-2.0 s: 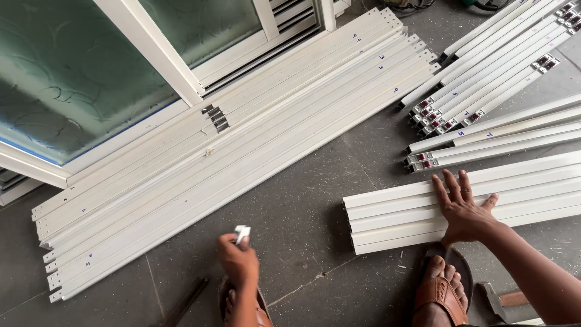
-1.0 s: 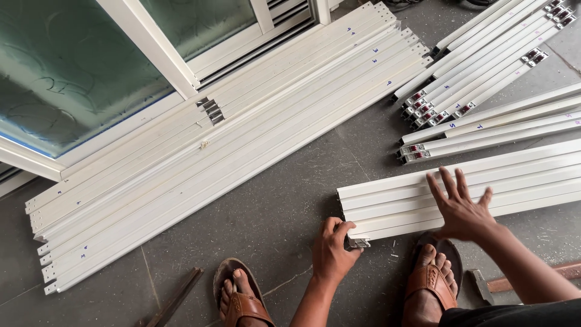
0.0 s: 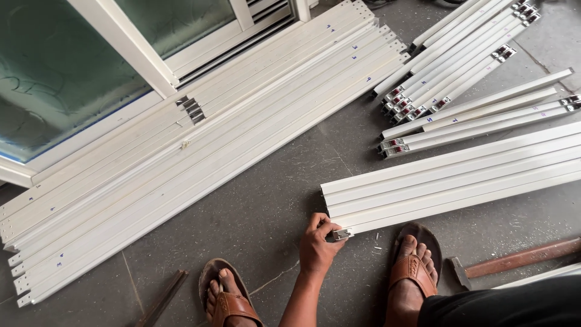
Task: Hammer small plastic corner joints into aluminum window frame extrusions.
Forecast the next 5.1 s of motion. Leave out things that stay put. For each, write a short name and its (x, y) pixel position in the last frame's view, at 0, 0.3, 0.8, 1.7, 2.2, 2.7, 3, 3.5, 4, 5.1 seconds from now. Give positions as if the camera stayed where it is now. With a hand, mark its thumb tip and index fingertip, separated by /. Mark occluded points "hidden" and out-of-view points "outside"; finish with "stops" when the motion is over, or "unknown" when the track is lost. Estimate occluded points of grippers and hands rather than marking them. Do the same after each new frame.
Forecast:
wooden-handled hammer: (519, 260) (519, 260) (519, 260) (444, 219) (415, 251) (428, 245) (417, 239) (403, 240) (407, 242) (410, 252)
right hand: (455, 318)/(458, 291) (455, 304)/(456, 279) (457, 257)/(452, 235) (446, 236)/(442, 222) (439, 281)/(428, 249) (436, 274)/(434, 258) (423, 266)/(432, 259) (413, 263)/(421, 255) (417, 259)/(428, 262) (417, 267)/(424, 247)

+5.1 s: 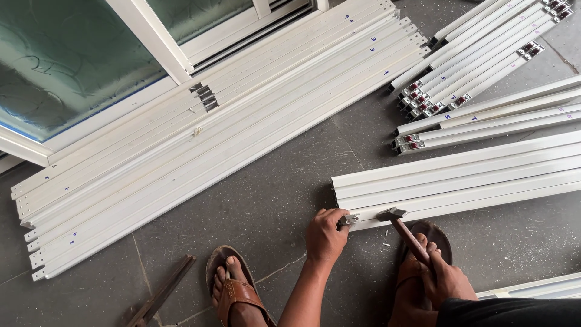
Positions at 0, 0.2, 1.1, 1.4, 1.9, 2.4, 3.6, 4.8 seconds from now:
small white plastic corner piece with metal pins: (348, 220) (347, 220) (345, 221) (347, 220) (349, 220) (348, 205) (348, 207) (344, 209)
wooden-handled hammer: (420, 252) (421, 253) (425, 241) (422, 238) (423, 238) (422, 244) (420, 246) (422, 236)
left hand: (348, 223)/(346, 214) (348, 223)/(346, 214) (349, 224)/(345, 214) (348, 224)/(345, 218) (351, 224)/(346, 213) (353, 211)/(347, 199) (345, 212)/(345, 201) (346, 211)/(343, 203)
right hand: (422, 266)/(431, 247) (423, 265)/(431, 246) (422, 252)/(431, 243) (418, 248)/(429, 247) (423, 250)/(437, 257) (423, 255)/(433, 260) (419, 256)/(430, 260) (406, 236)/(417, 235)

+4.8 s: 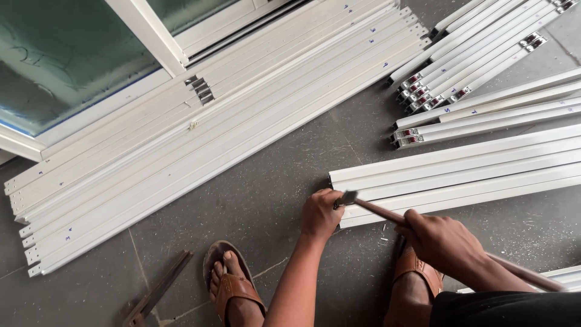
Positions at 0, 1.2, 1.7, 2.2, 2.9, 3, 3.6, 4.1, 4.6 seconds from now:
small white plastic corner piece with metal pins: (340, 203) (343, 186) (340, 182) (341, 180) (339, 182) (341, 183) stops
wooden-handled hammer: (418, 229) (408, 222) (407, 222) (404, 218) (403, 220) (404, 221) (404, 223) (410, 205) (403, 206)
left hand: (341, 204)/(339, 197) (340, 189)/(340, 178) (339, 188)/(334, 176) (332, 182)/(332, 181) (333, 188)/(332, 180) (333, 186)/(333, 179) (335, 189)/(336, 181) stops
right hand: (402, 229)/(413, 228) (409, 234)/(419, 242) (409, 235)/(416, 242) (405, 234)/(417, 241) (405, 235)/(418, 244) (406, 236)/(419, 245) (403, 236)/(416, 244) (406, 216)/(420, 223) (396, 216)/(410, 220)

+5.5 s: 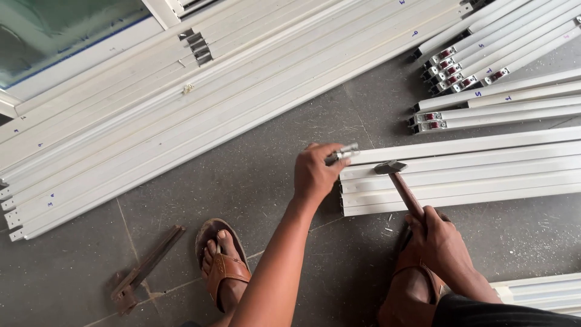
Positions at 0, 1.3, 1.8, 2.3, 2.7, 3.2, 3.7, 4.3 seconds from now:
small white plastic corner piece with metal pins: (341, 154) (350, 159) (348, 159) (351, 160) (348, 160) (346, 163) (347, 146) (279, 173)
wooden-handled hammer: (414, 207) (413, 208) (412, 207) (421, 204) (416, 194) (421, 200) (522, 257) (566, 259)
left hand: (347, 157)/(341, 146) (342, 164)/(342, 158) (343, 165)/(341, 159) (342, 168)/(341, 163) (342, 164)/(342, 160) (341, 163)/(339, 164) (348, 158)/(343, 148) (338, 201)/(317, 184)
right hand: (410, 220)/(423, 230) (409, 220)/(419, 226) (410, 220)/(419, 225) (419, 214)/(432, 225) (411, 202)/(428, 212) (407, 205)/(424, 212) (523, 284)/(524, 270) (458, 219)/(461, 190)

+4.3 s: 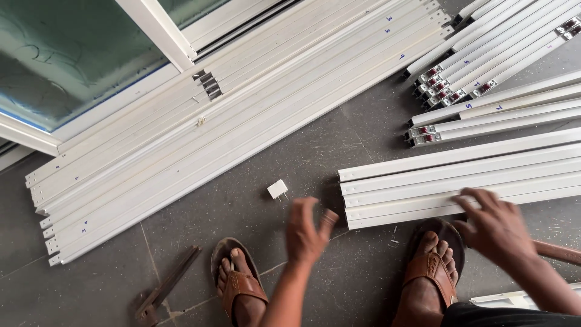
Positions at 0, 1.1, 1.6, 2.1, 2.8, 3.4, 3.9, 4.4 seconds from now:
long white aluminum extrusion: (454, 206) (495, 200) (496, 202) (489, 198) (502, 202) stops
long white aluminum extrusion: (458, 187) (458, 187) (458, 187) (458, 187) (489, 183) (492, 184) (490, 185) (498, 185)
long white aluminum extrusion: (461, 173) (461, 173) (461, 173) (461, 173) (461, 173) (461, 173) (461, 173) (491, 165)
left hand: (332, 213)/(312, 199) (364, 223)/(344, 211) (356, 218)/(352, 229) (343, 198)/(329, 194) (357, 200)/(345, 204) (355, 195)/(337, 190) (342, 195)/(336, 202) (345, 185)/(342, 186)
right hand: (453, 227)/(453, 198) (438, 210)/(438, 193) (432, 222)/(432, 192) (424, 220)/(423, 193) (425, 195)/(421, 182) (423, 200)/(417, 182) (430, 185)/(418, 185) (426, 191)/(419, 176)

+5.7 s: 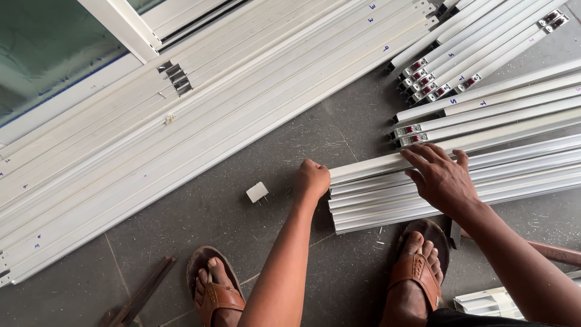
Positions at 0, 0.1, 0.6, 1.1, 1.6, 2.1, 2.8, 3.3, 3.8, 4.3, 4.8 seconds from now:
small white plastic corner piece with metal pins: (257, 192) (257, 192) (257, 192) (257, 192) (257, 192) (257, 192) (259, 194) (315, 198) (340, 214) stops
long white aluminum extrusion: (490, 197) (490, 197) (490, 197) (490, 189) (475, 193) (473, 192) (481, 191) stops
long white aluminum extrusion: (486, 183) (486, 183) (486, 183) (485, 175) (470, 178) (468, 178) (478, 177) stops
long white aluminum extrusion: (481, 165) (481, 165) (481, 165) (482, 160) (467, 162) (465, 161) (475, 160) stops
long white aluminum extrusion: (472, 143) (471, 146) (468, 145) (476, 144) (464, 145) (458, 145) (471, 144) stops
left hand: (321, 168)/(319, 169) (318, 164)/(316, 167) (370, 234)/(332, 170) (340, 232)/(337, 158) (318, 195)/(312, 174) (318, 191)/(316, 173) (265, 200)/(243, 187) (320, 203)/(314, 194) (338, 217)/(339, 204) stops
right hand: (408, 174)/(402, 153) (410, 170)/(404, 151) (429, 237)/(410, 159) (425, 221)/(406, 150) (411, 222)/(404, 147) (387, 206)/(401, 142) (408, 231)/(406, 150) (407, 227)/(406, 151) (405, 225)/(407, 151) stops

